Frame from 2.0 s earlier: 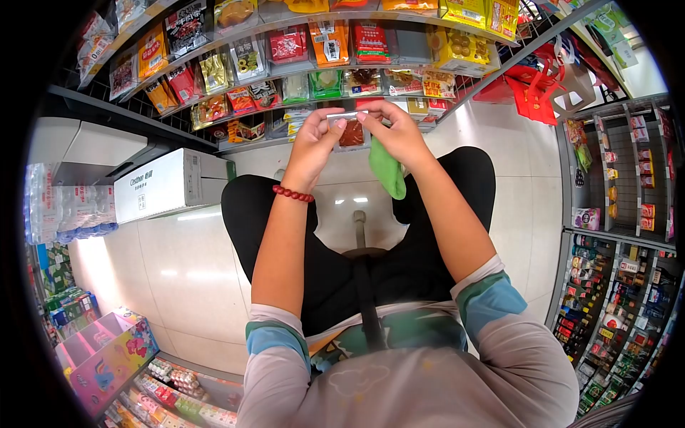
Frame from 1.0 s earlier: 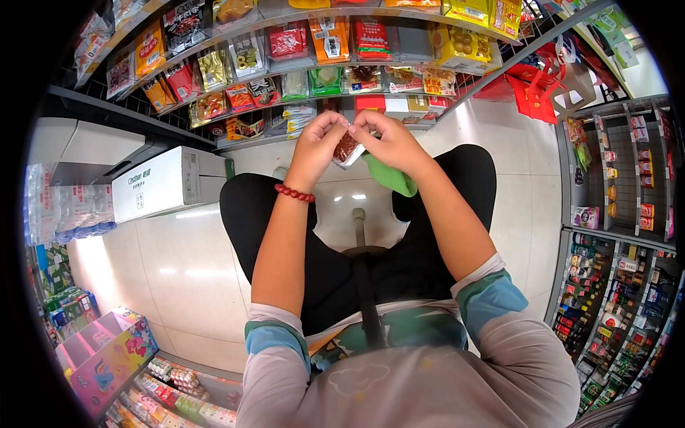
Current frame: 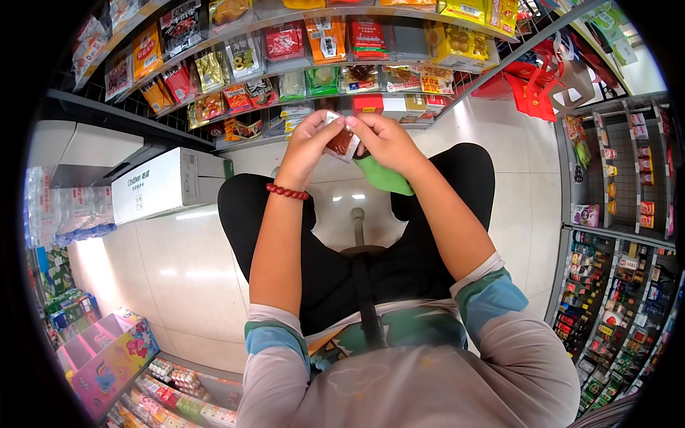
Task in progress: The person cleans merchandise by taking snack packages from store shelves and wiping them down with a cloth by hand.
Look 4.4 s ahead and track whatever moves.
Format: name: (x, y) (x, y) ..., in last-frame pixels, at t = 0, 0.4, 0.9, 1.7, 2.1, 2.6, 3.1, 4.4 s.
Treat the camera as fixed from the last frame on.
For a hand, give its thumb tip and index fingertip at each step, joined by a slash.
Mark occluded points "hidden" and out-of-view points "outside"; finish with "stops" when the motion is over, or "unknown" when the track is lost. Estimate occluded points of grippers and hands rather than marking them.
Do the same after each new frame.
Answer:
orange twin snack packet: (341, 140) (333, 127) (339, 113) (344, 103) (339, 99) (338, 97) (344, 99) (342, 112)
green cleaning cloth: (385, 177) (381, 177) (379, 171) (377, 171) (375, 166) stops
left hand: (339, 118)/(341, 120) (319, 109)/(327, 111) (319, 108)/(328, 109) (332, 113)/(325, 98) (332, 115)/(319, 92) (333, 115)/(320, 91) (335, 115)/(334, 107) (325, 119)/(328, 107)
right hand: (348, 122)/(351, 136) (340, 131)/(349, 131) (352, 118)/(356, 104) (355, 116)/(365, 95) (354, 117)/(359, 91) (354, 116)/(358, 95) (361, 109)/(363, 93) (361, 114)/(359, 105)

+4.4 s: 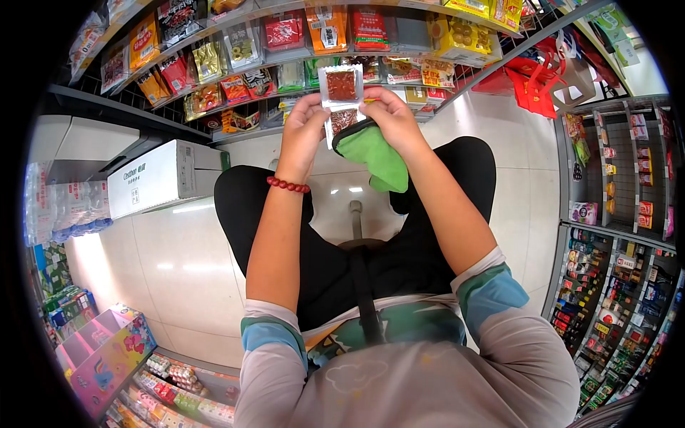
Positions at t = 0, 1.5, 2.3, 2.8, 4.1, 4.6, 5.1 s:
orange twin snack packet: (342, 103) (341, 118) stops
left hand: (325, 109)/(328, 98) (337, 108)/(335, 98) (337, 107)/(336, 100) (337, 104)/(335, 94) (328, 103)/(328, 93) (324, 94)/(328, 88) (324, 97)/(329, 95)
right hand: (362, 105)/(360, 95) (353, 107)/(352, 97) (356, 103)/(355, 99) (357, 101)/(359, 96) (370, 91)/(361, 89) (355, 98)/(354, 97) (357, 97)/(355, 97)

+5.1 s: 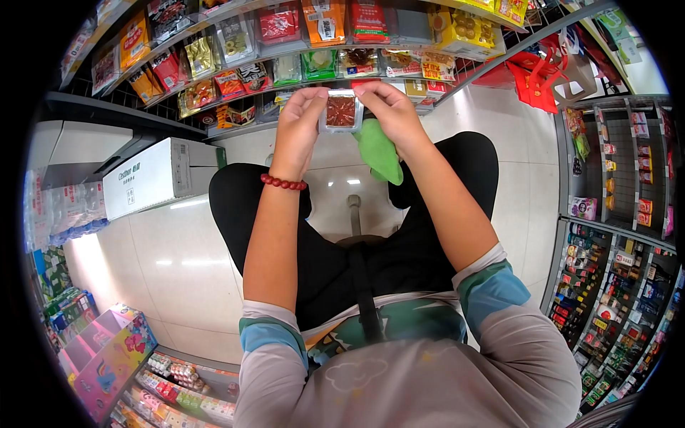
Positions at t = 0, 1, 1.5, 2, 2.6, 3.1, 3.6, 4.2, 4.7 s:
orange twin snack packet: (340, 111) (336, 115) (342, 121) (334, 117) (326, 104) (346, 114) (322, 107) (314, 88) (304, 99)
green cleaning cloth: (379, 151) (376, 153) (378, 158) (371, 162) (370, 158) (376, 158) (377, 179) (341, 127) (322, 141)
left hand: (322, 93)/(327, 89) (323, 95)/(327, 97) (341, 103)/(342, 103) (327, 98)/(330, 99) (303, 90)/(318, 85) (330, 93)/(342, 84) (308, 84)/(337, 80) (302, 85)/(341, 83) (276, 91)/(303, 74)
right hand: (357, 92)/(354, 92) (352, 99)/(351, 98) (349, 107)/(352, 105) (339, 109)/(346, 98) (342, 105)/(351, 104) (356, 87)/(345, 101) (332, 142)/(325, 112) (357, 102)/(365, 74) (325, 151)/(320, 108)

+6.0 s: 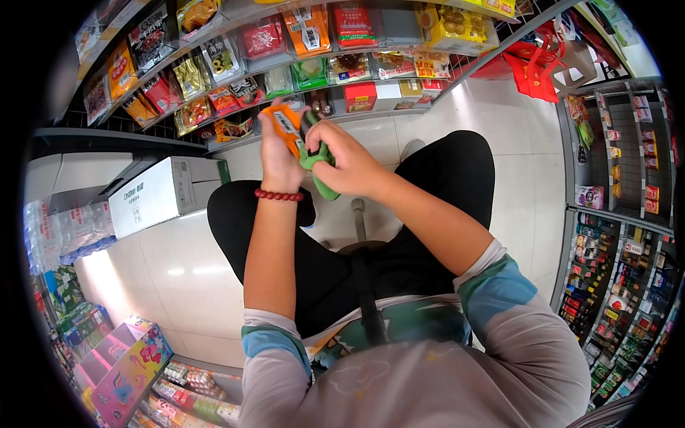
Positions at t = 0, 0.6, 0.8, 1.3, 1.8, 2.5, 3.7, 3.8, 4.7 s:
orange twin snack packet: (287, 126) (303, 110) (294, 116) (278, 107) (271, 101) (321, 150) (298, 100) (300, 92) (305, 34)
green cleaning cloth: (319, 166) (344, 164) (354, 170) (360, 106) (308, 133) (319, 113) (351, 157) (352, 147) (321, 84)
left hand: (263, 111)/(285, 95) (280, 100)/(292, 90) (288, 95)/(301, 82) (266, 91)/(271, 76) (268, 95)/(291, 83) (296, 97)/(333, 101) (287, 95)/(282, 87) (285, 90)/(280, 79) (280, 48)/(274, 29)
right hand: (321, 161)/(318, 145) (317, 122)/(315, 120) (320, 122)/(320, 128) (361, 81)/(374, 66) (307, 152)/(299, 133) (327, 131)/(324, 122) (312, 131)/(321, 133) (324, 113)/(326, 118) (316, 47)/(313, 56)

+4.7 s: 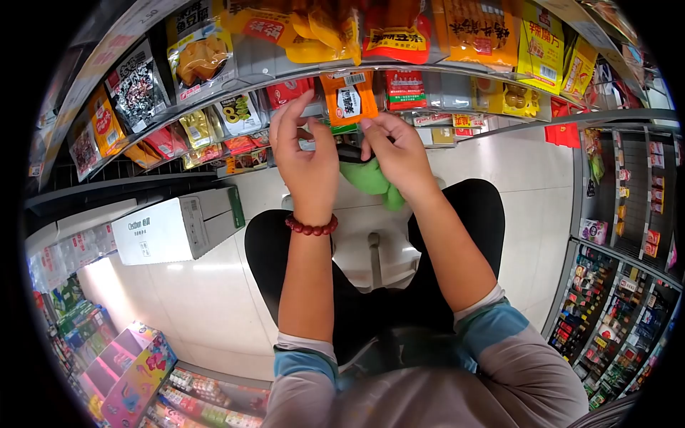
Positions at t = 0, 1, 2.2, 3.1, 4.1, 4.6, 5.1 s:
green cleaning cloth: (369, 175) (367, 184) (303, 153) (375, 282) (396, 284) (399, 275) (401, 280)
red twin snack packet: (289, 91) (289, 91) (276, 92) (331, 216) (367, 218) (373, 211) (372, 210)
left hand: (319, 121)/(312, 93) (348, 134)/(339, 104) (228, 188)/(222, 171) (309, 237)/(316, 220) (355, 248)/(356, 247) (358, 243)/(368, 245) (362, 246)/(366, 245)
right hand: (365, 122)/(359, 131) (357, 131)/(365, 109) (268, 101)/(275, 114) (349, 242)/(351, 235) (392, 245)/(393, 237) (394, 242)/(403, 217) (395, 239)/(389, 232)

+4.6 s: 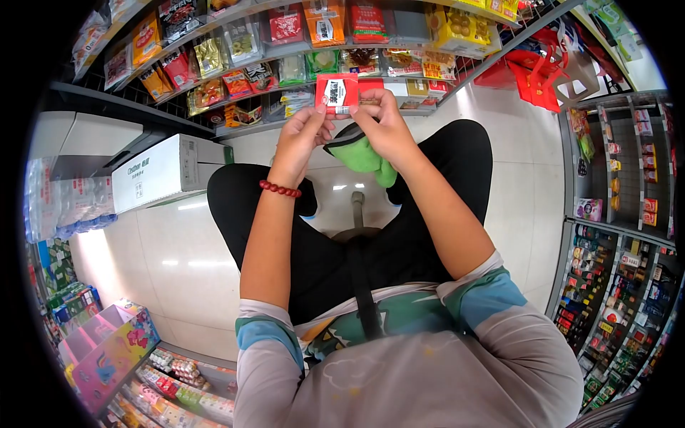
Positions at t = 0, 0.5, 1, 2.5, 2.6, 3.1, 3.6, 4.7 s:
red twin snack packet: (337, 95) (336, 92) (337, 94) (336, 110) (335, 111) (331, 117) (341, 104) (340, 110)
left hand: (320, 108)/(330, 118) (323, 110)/(329, 116) (322, 109)/(332, 119) (330, 114)/(332, 110) (328, 113)/(330, 109) (324, 108)/(324, 95) (315, 108)/(320, 101) (325, 113)/(327, 104)
right hand: (352, 109)/(362, 97) (351, 100)/(350, 109) (353, 99)/(351, 118) (346, 108)/(347, 100) (346, 109)/(346, 107) (339, 119)/(337, 115) (349, 102)/(343, 101) (347, 106)/(337, 105)

